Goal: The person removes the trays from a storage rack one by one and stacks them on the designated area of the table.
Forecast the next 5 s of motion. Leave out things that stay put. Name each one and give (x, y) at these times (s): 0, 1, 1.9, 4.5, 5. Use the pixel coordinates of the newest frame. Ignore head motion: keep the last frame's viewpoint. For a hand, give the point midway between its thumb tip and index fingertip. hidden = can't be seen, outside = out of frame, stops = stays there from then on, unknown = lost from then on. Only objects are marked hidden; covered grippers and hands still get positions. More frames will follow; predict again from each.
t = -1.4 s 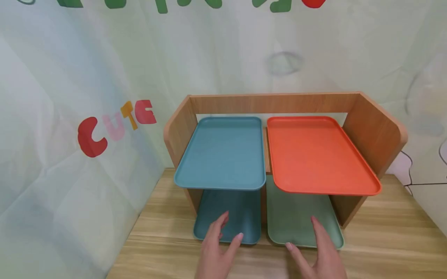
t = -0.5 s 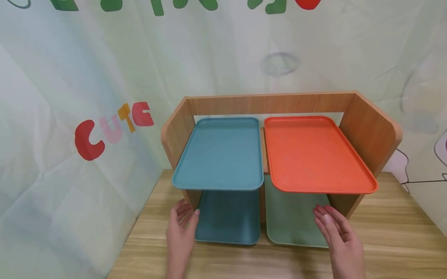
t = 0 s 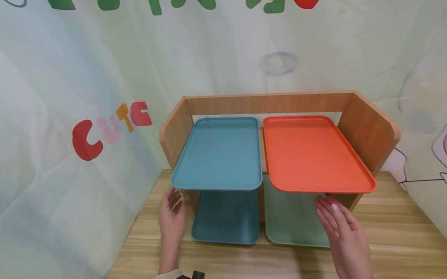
right hand: (318, 200) (321, 186) (321, 184) unknown

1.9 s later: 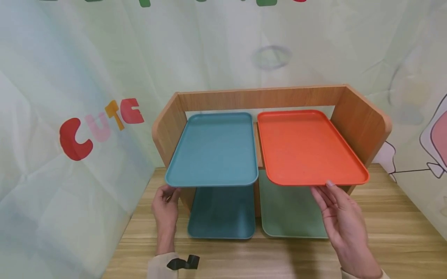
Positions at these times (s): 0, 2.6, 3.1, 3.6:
orange tray: (306, 146) hidden hidden (291, 203)

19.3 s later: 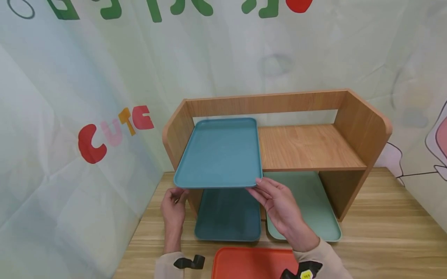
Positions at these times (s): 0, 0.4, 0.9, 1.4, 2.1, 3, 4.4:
blue tray: (222, 151) (222, 153) (225, 156) (227, 159) (232, 164) (236, 169) (238, 192)
right hand: (247, 178) (248, 181) (253, 186) (259, 188) (267, 194) (282, 198) (299, 201)

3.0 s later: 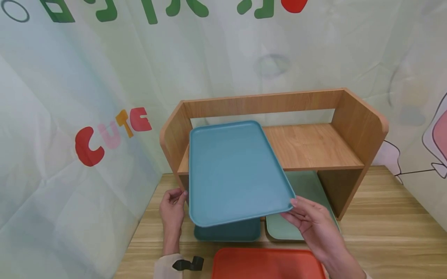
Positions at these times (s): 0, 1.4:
blue tray: (234, 170) (236, 193)
right hand: (280, 198) (297, 201)

